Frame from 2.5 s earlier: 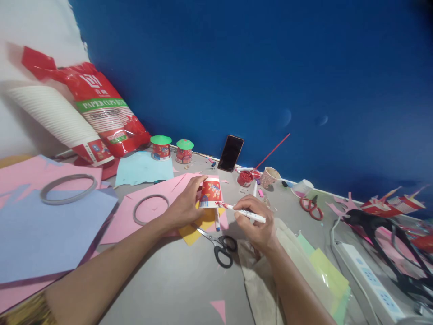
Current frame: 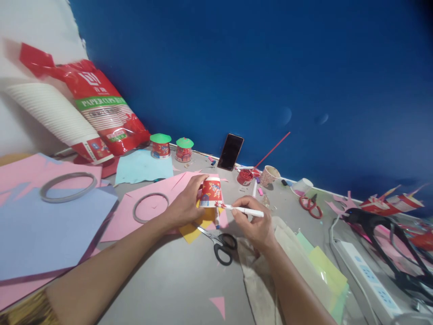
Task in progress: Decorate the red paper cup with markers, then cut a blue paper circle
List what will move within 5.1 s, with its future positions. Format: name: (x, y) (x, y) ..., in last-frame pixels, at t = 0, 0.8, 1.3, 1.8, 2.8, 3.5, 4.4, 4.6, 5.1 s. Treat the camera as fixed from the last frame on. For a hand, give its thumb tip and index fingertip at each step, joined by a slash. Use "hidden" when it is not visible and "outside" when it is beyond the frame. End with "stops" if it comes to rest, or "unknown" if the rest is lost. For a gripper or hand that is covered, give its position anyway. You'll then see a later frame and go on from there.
white marker with red tip: (242, 209) (244, 205) (235, 219) (246, 213) (245, 213) (247, 212) stops
left hand: (204, 209)/(212, 177) (216, 207)/(213, 177) (222, 215)/(218, 178) (208, 208)/(211, 177) (207, 210)/(213, 178) stops
right hand: (235, 210)/(233, 214) (234, 205)/(234, 200) (231, 212)/(224, 210) (239, 210)/(235, 213) stops

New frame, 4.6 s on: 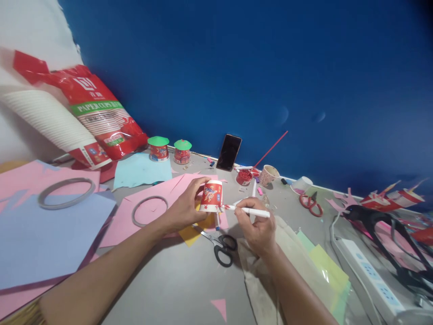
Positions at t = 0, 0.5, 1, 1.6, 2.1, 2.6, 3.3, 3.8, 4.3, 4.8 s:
left hand: (208, 215)/(213, 181) (207, 215)/(213, 181) (207, 215)/(213, 181) (210, 213)/(213, 180) (211, 213)/(213, 180) (209, 213)/(212, 181) (216, 210)/(213, 179) stops
right hand: (239, 208)/(237, 214) (240, 208)/(237, 214) (242, 207)/(239, 213) (241, 208)/(239, 214) (237, 209)/(234, 215) (241, 207)/(239, 211) (243, 203)/(239, 198) (235, 209)/(232, 205) (243, 209)/(235, 203) (243, 208)/(238, 214)

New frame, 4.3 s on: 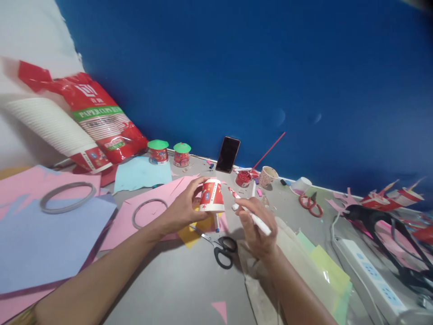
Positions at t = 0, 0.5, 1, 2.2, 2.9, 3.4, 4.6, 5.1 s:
white marker with red tip: (248, 210) (247, 214) (247, 214) (248, 212) (246, 213) (247, 213) (232, 220) (249, 216)
left hand: (215, 213)/(212, 179) (217, 215)/(214, 181) (218, 215)/(215, 181) (214, 217)/(213, 183) (215, 217)/(215, 182) (216, 216)/(215, 181) (221, 220)/(215, 183) (219, 216)/(214, 182)
right hand: (242, 211)/(233, 205) (241, 209)/(236, 215) (240, 209)/(236, 217) (241, 208)/(236, 215) (238, 210)/(234, 216) (241, 208)/(238, 216) (227, 214)/(221, 213) (239, 210)/(233, 212)

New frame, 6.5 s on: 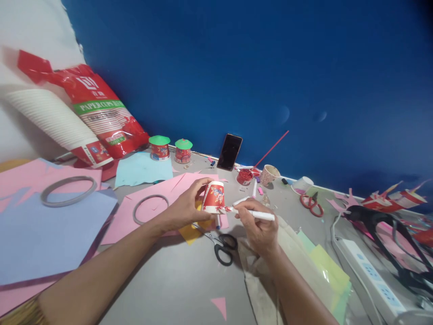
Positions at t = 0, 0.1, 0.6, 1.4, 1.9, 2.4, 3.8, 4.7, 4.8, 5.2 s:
red patterned paper cup: (214, 197) (214, 197) (214, 197) (214, 197) (214, 195) (212, 187) (214, 191) stops
white marker with red tip: (249, 213) (250, 212) (249, 213) (250, 212) (253, 209) (250, 204) (249, 208) (251, 206) (249, 207) (253, 205)
left hand: (218, 217)/(216, 181) (218, 217)/(216, 181) (218, 217)/(216, 181) (218, 217)/(215, 182) (217, 215)/(214, 181) (213, 205)/(206, 174) (213, 208)/(211, 176) stops
right hand: (239, 206)/(233, 214) (241, 206)/(235, 214) (240, 206)/(234, 214) (240, 206)/(234, 214) (245, 203)/(239, 209) (244, 202)/(239, 203) (242, 205)/(238, 207) (243, 204)/(240, 209) (241, 205)/(239, 210) (246, 201)/(243, 210)

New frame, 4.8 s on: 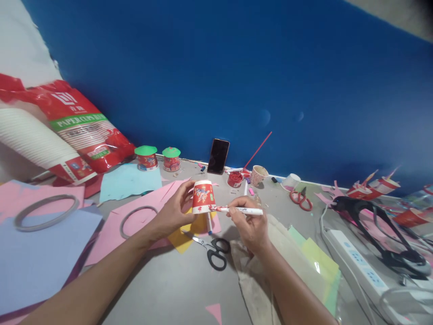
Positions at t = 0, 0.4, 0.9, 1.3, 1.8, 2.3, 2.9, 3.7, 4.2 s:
white marker with red tip: (237, 209) (241, 207) (244, 204) (235, 206) (224, 220) (235, 215) (231, 215) stops
left hand: (204, 214)/(201, 182) (203, 214)/(199, 182) (202, 213)/(198, 181) (204, 211)/(199, 182) (213, 222)/(206, 186) (198, 217)/(201, 186) (201, 220)/(204, 187) stops
right hand: (230, 208)/(228, 213) (234, 204)/(232, 213) (238, 201)/(233, 204) (222, 209)/(225, 203) (221, 215)/(213, 214) (228, 212)/(220, 216) (223, 212)/(219, 218) stops

